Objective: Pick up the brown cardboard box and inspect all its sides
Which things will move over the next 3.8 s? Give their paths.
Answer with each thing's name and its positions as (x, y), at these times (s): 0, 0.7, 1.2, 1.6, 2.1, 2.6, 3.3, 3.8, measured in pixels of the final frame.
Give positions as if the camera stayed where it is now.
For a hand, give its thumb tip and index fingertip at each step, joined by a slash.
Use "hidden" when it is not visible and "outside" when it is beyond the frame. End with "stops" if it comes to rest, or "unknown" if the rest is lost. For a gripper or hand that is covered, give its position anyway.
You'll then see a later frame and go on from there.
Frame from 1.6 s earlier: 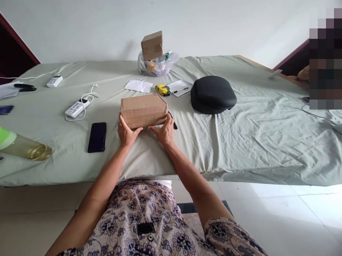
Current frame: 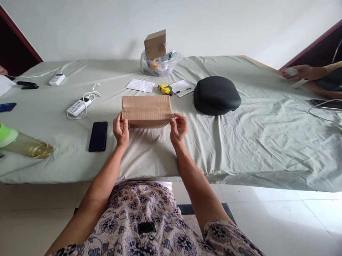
large brown cardboard box: (147, 112) (146, 115) (145, 111) (138, 109) (140, 110) (142, 108) (149, 111) (146, 111)
left hand: (124, 120)/(122, 113) (125, 119)/(123, 114) (128, 126)/(126, 121) (128, 126)/(118, 116) (136, 123)/(127, 112) (149, 129)/(144, 115) (148, 130)/(145, 118) (140, 127)/(136, 115)
right hand: (172, 119)/(172, 115) (169, 117)/(170, 113) (162, 127)/(162, 125) (160, 128)/(160, 125) (145, 136)/(145, 137) (150, 128)/(162, 108) (169, 116)/(167, 115) (161, 118)/(159, 116)

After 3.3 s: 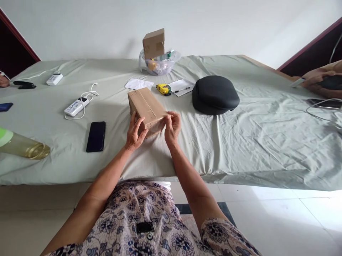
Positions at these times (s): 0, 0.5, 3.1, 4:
left hand: (146, 130)/(143, 117) (138, 127)/(134, 115) (124, 119)/(127, 109) (132, 120)/(127, 109)
right hand: (167, 115)/(165, 114) (159, 117)/(157, 116) (173, 113)/(171, 119) (170, 114)/(169, 120)

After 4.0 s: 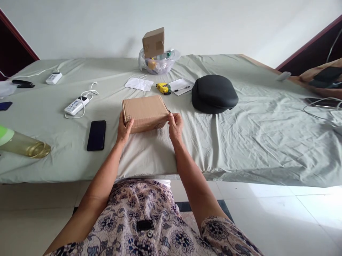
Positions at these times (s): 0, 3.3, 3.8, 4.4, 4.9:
right hand: (171, 112)/(169, 119) (161, 126)/(158, 118) (161, 127)/(159, 119) (158, 129)/(158, 116) (148, 124)/(163, 112)

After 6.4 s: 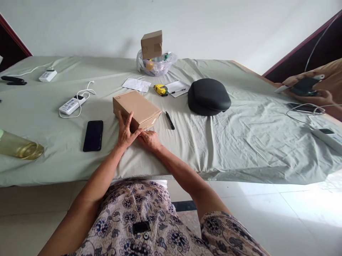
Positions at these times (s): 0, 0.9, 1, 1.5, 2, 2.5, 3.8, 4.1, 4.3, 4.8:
large brown cardboard box: (137, 110) (144, 110) (145, 110) (139, 108) (137, 107) (141, 106) (139, 112) (140, 109) (140, 108) (139, 111)
left hand: (143, 129)/(131, 112) (142, 130)/(140, 121) (141, 130)/(139, 120) (130, 124)/(126, 115) (126, 122)/(121, 113) (138, 127)/(124, 112) (130, 128)/(119, 111) (140, 129)/(134, 116) (139, 128)/(134, 117) (130, 125)/(127, 116)
right hand: (136, 134)/(136, 136) (147, 123)/(153, 118) (153, 121)/(160, 115) (159, 117)/(156, 115) (155, 120)/(155, 114) (141, 127)/(162, 110) (146, 128)/(143, 121) (141, 132)/(134, 125) (140, 132)/(134, 124) (156, 120)/(157, 110)

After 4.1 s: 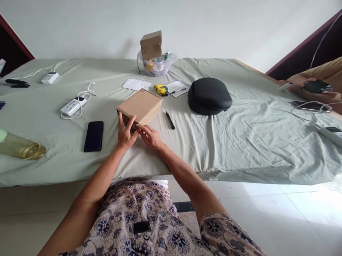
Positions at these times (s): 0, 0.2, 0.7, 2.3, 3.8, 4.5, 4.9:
left hand: (140, 129)/(134, 116) (139, 128)/(134, 117) (130, 125)/(127, 117) (118, 118)/(115, 112) (136, 130)/(131, 123) (144, 135)/(144, 131) (128, 120)/(117, 109)
right hand: (141, 132)/(134, 125) (140, 132)/(134, 124) (156, 120)/(157, 110) (160, 116)/(159, 116) (151, 117)/(147, 117) (153, 116)/(162, 105) (144, 122)/(153, 106)

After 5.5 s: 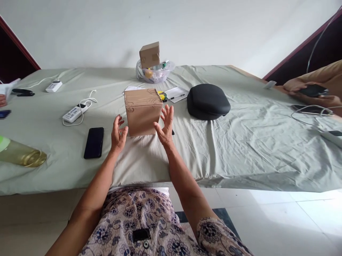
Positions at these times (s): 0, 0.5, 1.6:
left hand: (127, 127)/(120, 115) (119, 105)/(108, 95) (139, 128)/(123, 113)
right hand: (154, 124)/(171, 104) (155, 122)/(168, 104) (153, 122)/(156, 117)

